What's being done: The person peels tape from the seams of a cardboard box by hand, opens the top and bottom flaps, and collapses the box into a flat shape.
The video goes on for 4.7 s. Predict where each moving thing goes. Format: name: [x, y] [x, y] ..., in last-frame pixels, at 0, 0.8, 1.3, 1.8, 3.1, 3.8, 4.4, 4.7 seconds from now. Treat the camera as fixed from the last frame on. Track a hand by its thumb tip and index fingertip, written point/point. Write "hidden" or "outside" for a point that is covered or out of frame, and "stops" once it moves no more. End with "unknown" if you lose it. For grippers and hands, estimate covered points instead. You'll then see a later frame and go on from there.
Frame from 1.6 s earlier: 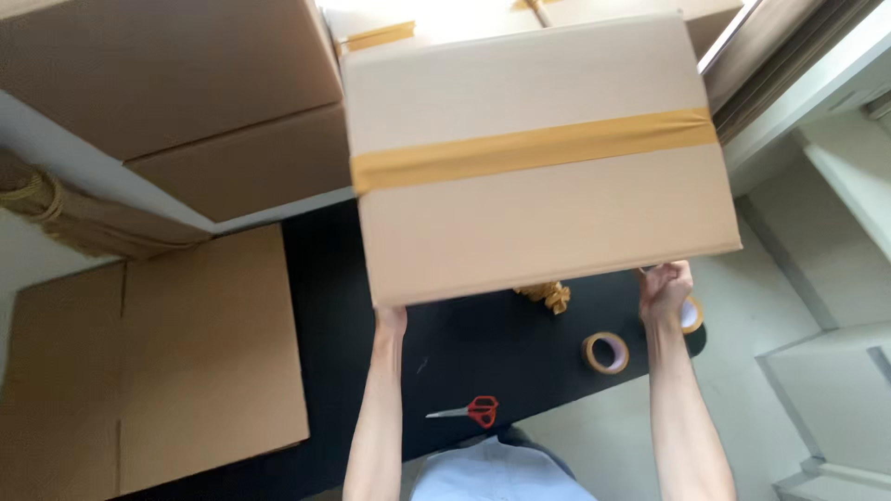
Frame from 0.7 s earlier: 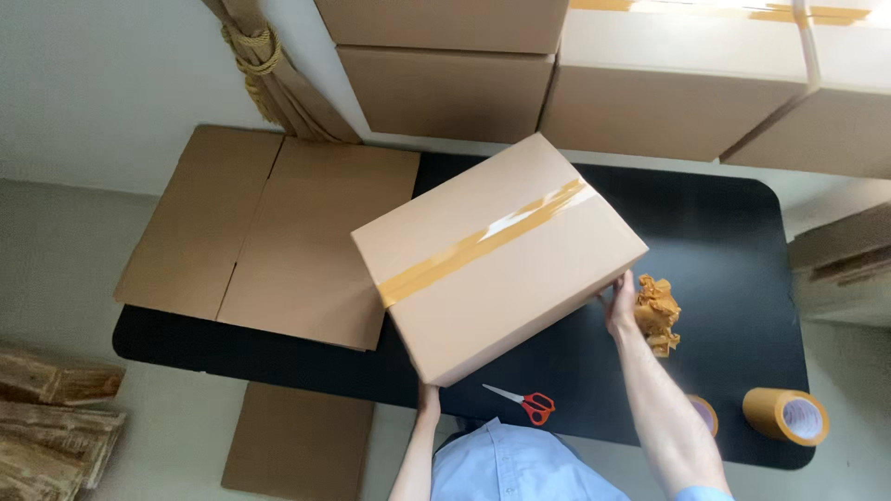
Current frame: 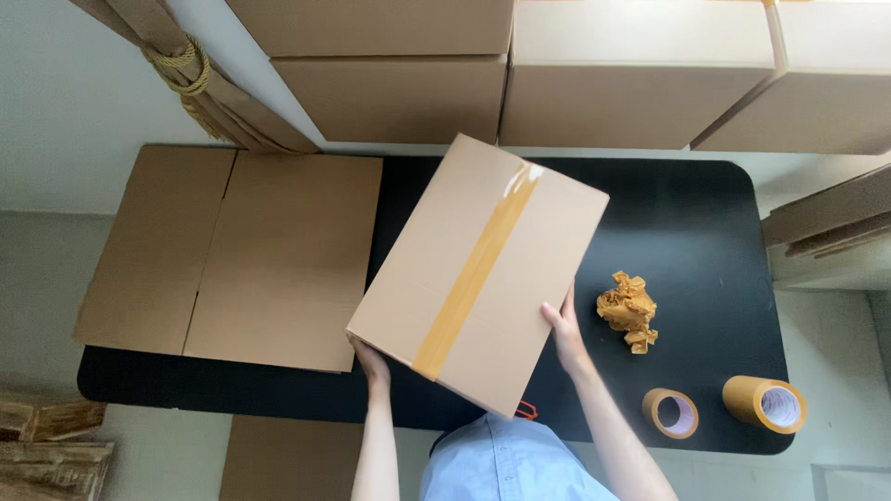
cardboard box with taped seams: [480, 273] [487, 252] [494, 279] [497, 271] [494, 263] [494, 265] stops
strip of tan packing tape: hidden hidden [480, 397] [487, 355] [475, 348] [476, 355] [475, 360] [476, 363]
left hand: [350, 317]/[346, 311] [390, 350]/[392, 335] [373, 362]/[387, 348] [385, 328]/[377, 302] [438, 314]/[442, 277] [438, 314]/[442, 281] [464, 342]/[450, 293] [468, 359]/[465, 309]
right hand: [541, 298]/[574, 268] [562, 348]/[558, 342] [600, 374]/[587, 352] [607, 349]/[616, 326] [481, 349]/[466, 337] [476, 341]/[475, 341] [481, 355]/[474, 335] [489, 357]/[473, 329]

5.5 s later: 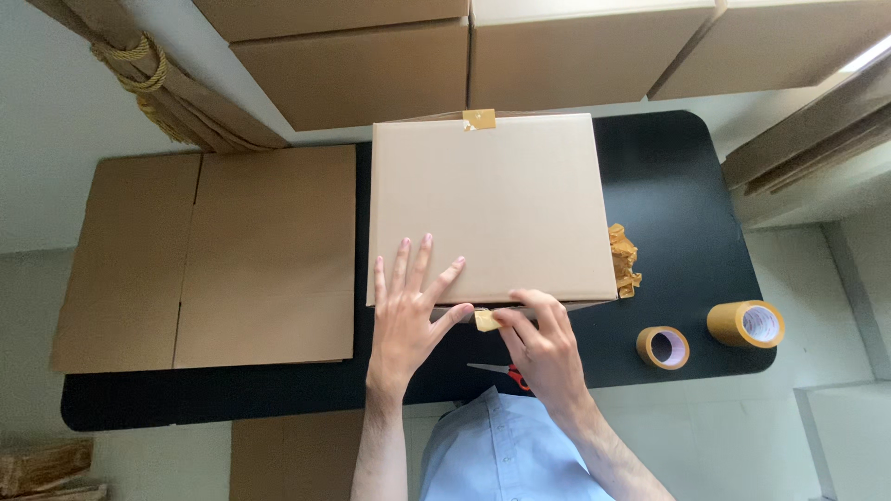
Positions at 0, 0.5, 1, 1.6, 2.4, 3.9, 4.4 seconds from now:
strip of tan packing tape: [486, 320] [485, 323] [486, 321] [489, 324] [489, 330] [526, 328] [526, 311]
left hand: [476, 308]/[464, 261] [478, 312]/[465, 261] [480, 307]/[465, 259] [482, 304]/[465, 257] [480, 299]/[464, 255] [455, 310]/[418, 294] [432, 308]/[390, 290]
right hand: [501, 319]/[497, 314] [496, 328]/[492, 320] [496, 327]/[491, 322] [500, 330]/[494, 325] [500, 340]/[495, 344] [525, 333]/[610, 303] [537, 314]/[604, 274]

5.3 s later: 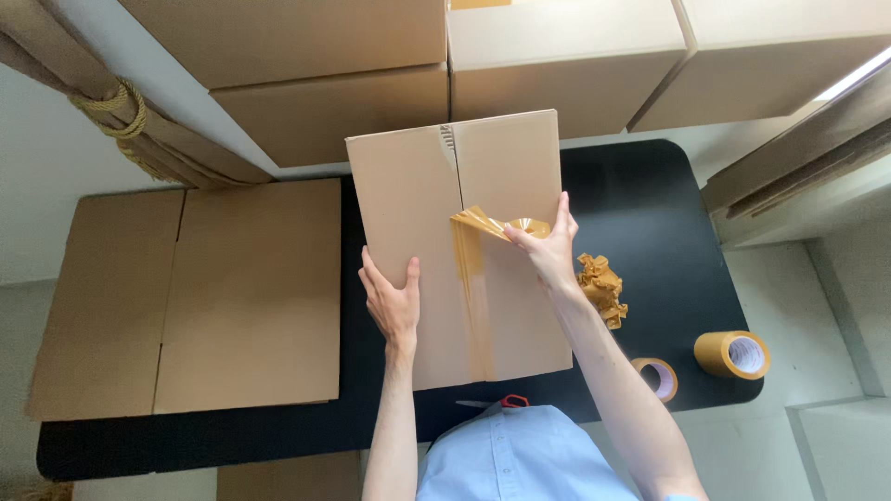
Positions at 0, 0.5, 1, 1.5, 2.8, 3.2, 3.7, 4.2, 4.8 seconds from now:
cardboard box with taped seams: [466, 250] [457, 268] stops
strip of tan packing tape: [473, 244] [459, 251] [457, 262] [456, 279] [457, 298] [458, 297] [456, 325] [462, 317] [460, 355]
left hand: [414, 260]/[365, 247] [409, 250]/[371, 236] [444, 290]/[442, 262] [442, 289]/[441, 260] [442, 289]/[441, 261] [438, 292]/[438, 262] [426, 294]/[440, 281] [432, 297]/[442, 282] [431, 305]/[443, 281]
right hand: [503, 231]/[569, 193] [485, 235]/[535, 213] [485, 244]/[474, 220] [453, 236]/[447, 230] [450, 279]/[455, 274] [444, 295]/[455, 279] [457, 321]/[458, 321] [458, 324]/[455, 301] [468, 348]/[466, 351]

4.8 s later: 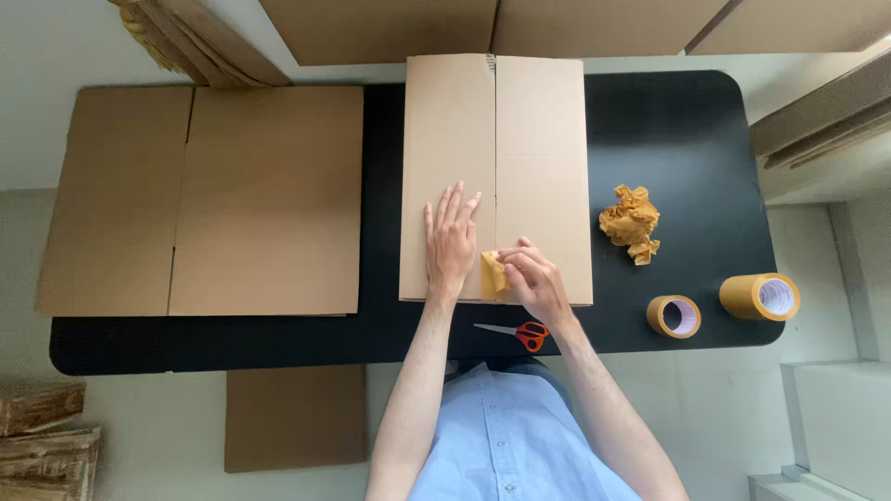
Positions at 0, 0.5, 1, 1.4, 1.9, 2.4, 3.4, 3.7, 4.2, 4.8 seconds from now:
cardboard box with taped seams: [496, 180] [496, 178] [497, 178] [497, 179] [493, 177] [494, 175] [495, 180] [496, 179] [516, 175] [505, 171]
strip of tan packing tape: [494, 273] [495, 267] [494, 281] [506, 287] [496, 303] [488, 309] [498, 331] [576, 323] [664, 234] [635, 229]
left hand: [466, 220]/[481, 196] [468, 221]/[479, 196] [469, 220]/[479, 197] [472, 220]/[475, 207] [477, 248]/[468, 220] [476, 249]/[468, 221] [473, 249]/[464, 223] [469, 247]/[461, 221] [553, 244]/[514, 198] [541, 230]/[514, 194]
right hand: [504, 266]/[500, 270] [489, 271]/[494, 246] [490, 294]/[491, 280] [511, 285]/[506, 275] [484, 331]/[488, 304] [492, 325]/[481, 310] [507, 354]/[494, 337] [596, 343]/[593, 320] [684, 246]/[685, 226] [628, 238]/[636, 234]

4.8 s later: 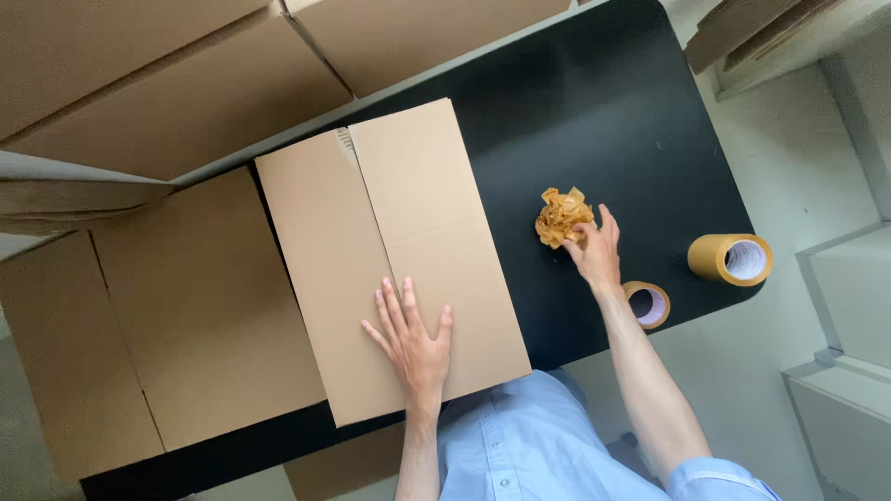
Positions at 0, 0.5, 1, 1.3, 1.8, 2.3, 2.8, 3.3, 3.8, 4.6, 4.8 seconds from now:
cardboard box with taped seams: [390, 259] [390, 265] [396, 271] [397, 265] [396, 285] [375, 368] [362, 314] [364, 300] [359, 304] stops
crumpled wad of tan tape: [562, 218] [559, 248] stops
left hand: [448, 309]/[407, 280] [437, 311]/[396, 282] [397, 367]/[383, 331] [343, 414]/[336, 375] [335, 433]/[305, 385] [300, 457]/[207, 404] [299, 391]/[246, 340] [338, 374]/[326, 323] [332, 379]/[326, 328] stops
right hand: [565, 242]/[574, 233] [549, 261]/[538, 257] [429, 377]/[436, 318] [512, 353]/[543, 300] [563, 343]/[545, 297] [528, 375]/[527, 295] [482, 323]/[458, 277] [410, 374]/[387, 354] [390, 389]/[374, 384] [391, 392]/[378, 382] [389, 395]/[367, 385]

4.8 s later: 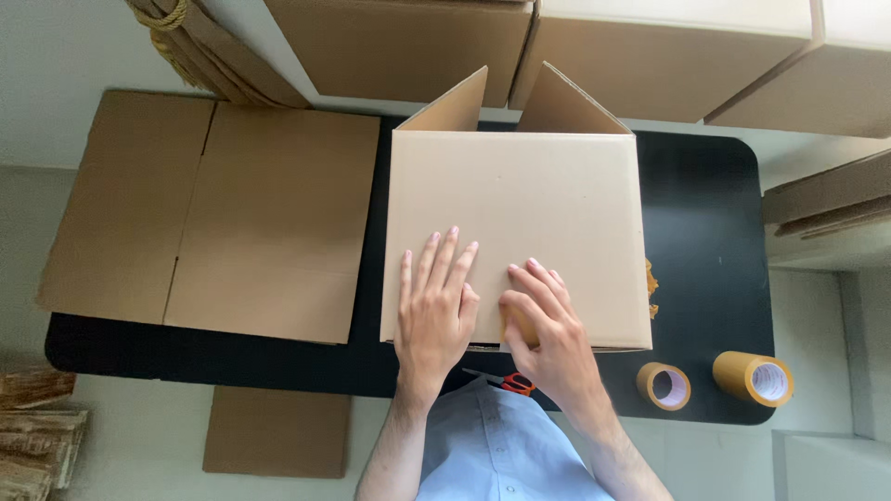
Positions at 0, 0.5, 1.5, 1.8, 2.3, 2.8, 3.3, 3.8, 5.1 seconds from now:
right hand: [507, 320]/[497, 301] [509, 314]/[503, 303] [508, 316]/[496, 301] [510, 317]/[498, 304] [508, 315]/[495, 300] [519, 313]/[507, 310] [510, 315]/[497, 306] [534, 314]/[532, 298] [541, 305]/[538, 309]

